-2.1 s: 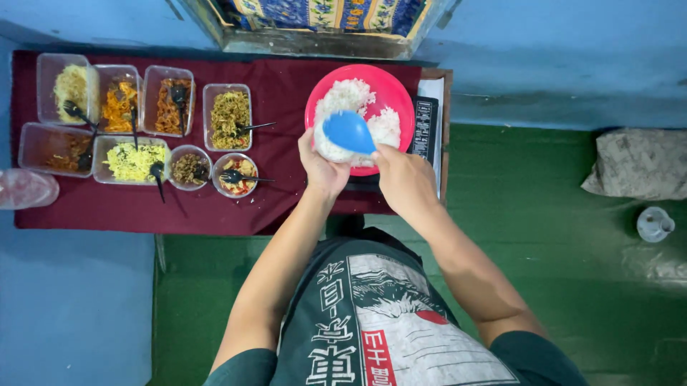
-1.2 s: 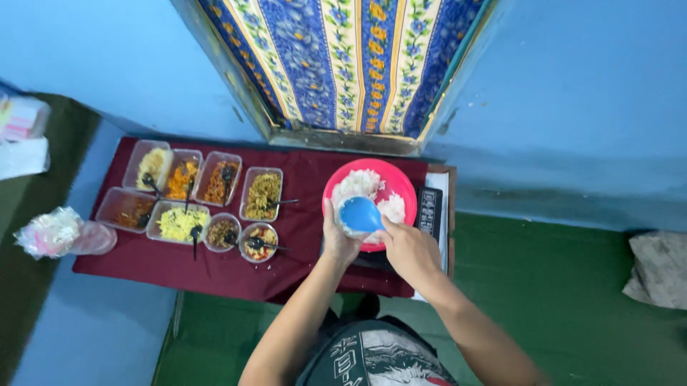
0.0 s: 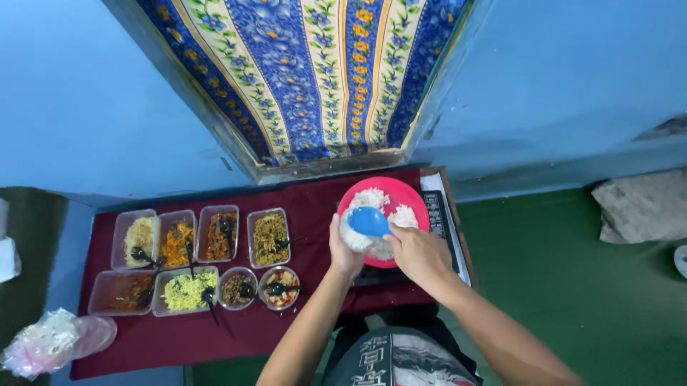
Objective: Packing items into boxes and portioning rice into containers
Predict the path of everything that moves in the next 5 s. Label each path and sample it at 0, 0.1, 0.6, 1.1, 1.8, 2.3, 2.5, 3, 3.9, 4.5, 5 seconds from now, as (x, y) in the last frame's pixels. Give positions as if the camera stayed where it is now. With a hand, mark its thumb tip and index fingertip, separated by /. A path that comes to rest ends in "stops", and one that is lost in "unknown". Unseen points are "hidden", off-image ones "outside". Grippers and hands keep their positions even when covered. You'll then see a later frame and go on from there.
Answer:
blue plastic rice paddle: (369, 222) (369, 224) (377, 217) (367, 228) (369, 230) (373, 231) (372, 237) (370, 236) (367, 233) (368, 238) (365, 233)
right hand: (389, 235)/(387, 226) (387, 237)/(387, 228) (397, 233)/(397, 221) (387, 244)/(386, 234) (387, 246)/(388, 235) (391, 247)/(393, 235) (389, 249)/(390, 241) (388, 252)/(389, 242) (384, 248)/(384, 240) (387, 253)/(387, 243) (383, 249)/(385, 236)

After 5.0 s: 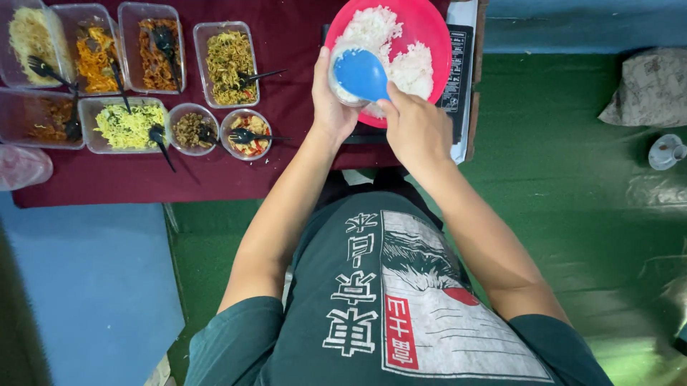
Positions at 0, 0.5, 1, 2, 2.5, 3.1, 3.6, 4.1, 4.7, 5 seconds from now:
blue plastic rice paddle: (362, 76) (363, 93) (363, 70) (367, 68) (363, 77) (358, 76) (355, 79) (351, 87) (364, 67) (364, 80)
left hand: (324, 49)/(357, 57) (324, 49)/(361, 46) (314, 49)/(357, 43) (329, 56)/(347, 40) (326, 50)/(354, 44) (317, 48)/(345, 45) (311, 52)/(344, 48) (313, 51)/(345, 47) (313, 49)/(346, 42) (319, 52)/(355, 49)
right hand: (384, 104)/(388, 85) (385, 114)/(387, 104) (384, 98)/(389, 82) (390, 96)/(394, 82) (383, 104)/(388, 88) (378, 100)/(378, 91) (381, 99)/(377, 91) (375, 106)/(370, 102) (391, 92)/(393, 66) (394, 100)/(389, 76)

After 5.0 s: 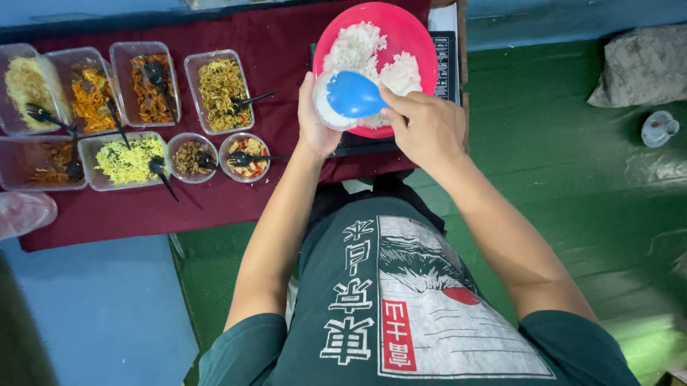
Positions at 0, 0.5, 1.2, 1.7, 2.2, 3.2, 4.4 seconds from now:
blue plastic rice paddle: (356, 95) (361, 95) (354, 107) (360, 109) (364, 111) (367, 118) (352, 110)
small clear round cup of rice: (338, 102) (343, 105) (341, 111) (346, 119) (346, 118) (351, 123) (342, 105)
left hand: (310, 73)/(345, 66) (322, 79)/(342, 71) (317, 84)/(358, 92) (321, 82)/(367, 92) (332, 85)/(368, 103) (335, 93)/(358, 109) (317, 94)/(330, 80)
right hand: (388, 111)/(381, 90) (394, 108)/(386, 89) (387, 114)/(379, 98) (392, 116)/(384, 102) (396, 116)/(387, 103) (399, 123)/(391, 118) (378, 125)/(375, 122)

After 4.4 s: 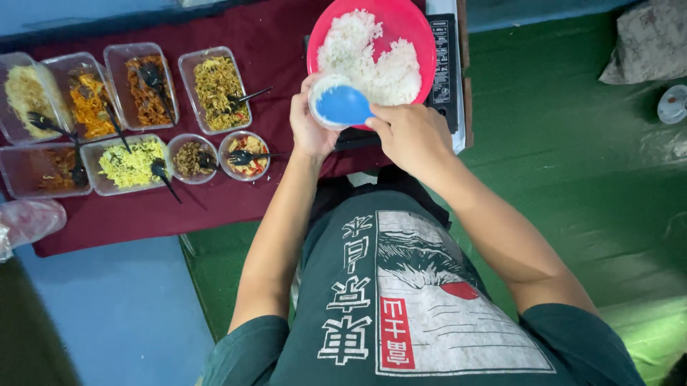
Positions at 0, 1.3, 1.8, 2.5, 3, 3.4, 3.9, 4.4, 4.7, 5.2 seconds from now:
blue plastic rice paddle: (345, 106) (345, 109) (346, 90) (356, 93) (354, 96) (360, 83) (360, 75) (385, 75) (408, 56) (401, 71)
small clear round cup of rice: (335, 102) (334, 104) (335, 97) (345, 98) (345, 99) (348, 91) (340, 89) (365, 93) (375, 78) (377, 85)
left hand: (310, 92)/(322, 77) (306, 88)/(331, 76) (300, 73)/(336, 58) (310, 60)/(344, 55) (312, 56)/(348, 54) (325, 61)/(348, 54) (302, 57)/(338, 47) (340, 68)/(368, 69) (345, 57)/(369, 48) (349, 73)/(366, 63)
right hand: (371, 121)/(369, 117) (371, 127)/(369, 115) (377, 112)/(375, 89) (389, 113)/(380, 94) (388, 116)/(379, 95) (392, 111)/(384, 86) (387, 102)/(381, 78) (413, 97)/(409, 76) (441, 77)/(432, 60) (435, 81)/(424, 70)

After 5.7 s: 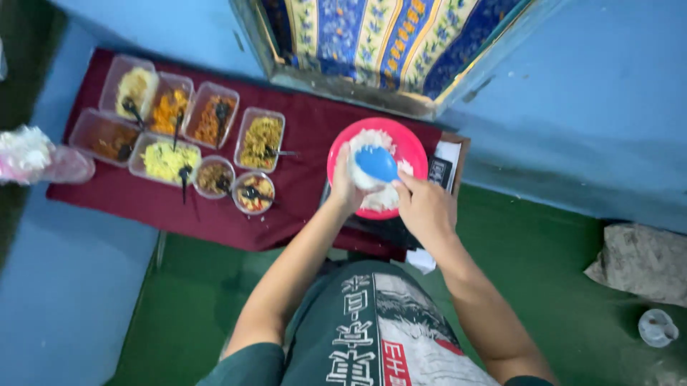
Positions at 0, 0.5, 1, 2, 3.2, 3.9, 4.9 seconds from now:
left hand: (344, 143)/(369, 148) (348, 135)/(374, 141) (353, 143)/(373, 152) (353, 150)/(375, 163) (354, 151)/(369, 151) (349, 152)/(371, 158) (349, 147)/(369, 150)

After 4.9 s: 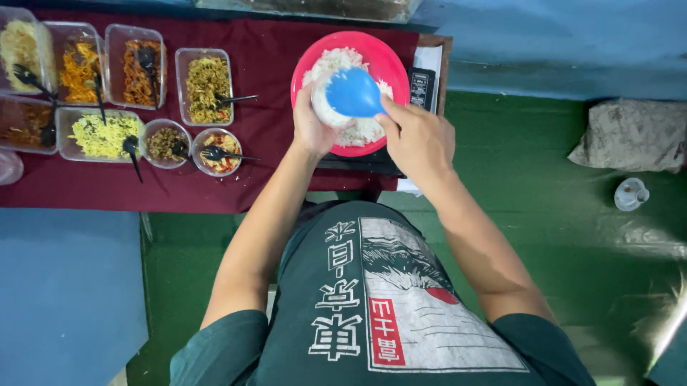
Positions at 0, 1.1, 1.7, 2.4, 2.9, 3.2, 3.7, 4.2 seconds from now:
blue plastic rice paddle: (355, 93) (350, 104) (358, 103) (342, 100) (342, 101) (342, 101) (353, 103) (354, 107)
right hand: (381, 117)/(380, 99) (378, 121)/(375, 104) (386, 114)/(382, 99) (366, 122)/(366, 112) (368, 119)/(363, 116) (365, 122)/(364, 111) (378, 127)/(379, 105) (379, 128)/(379, 111)

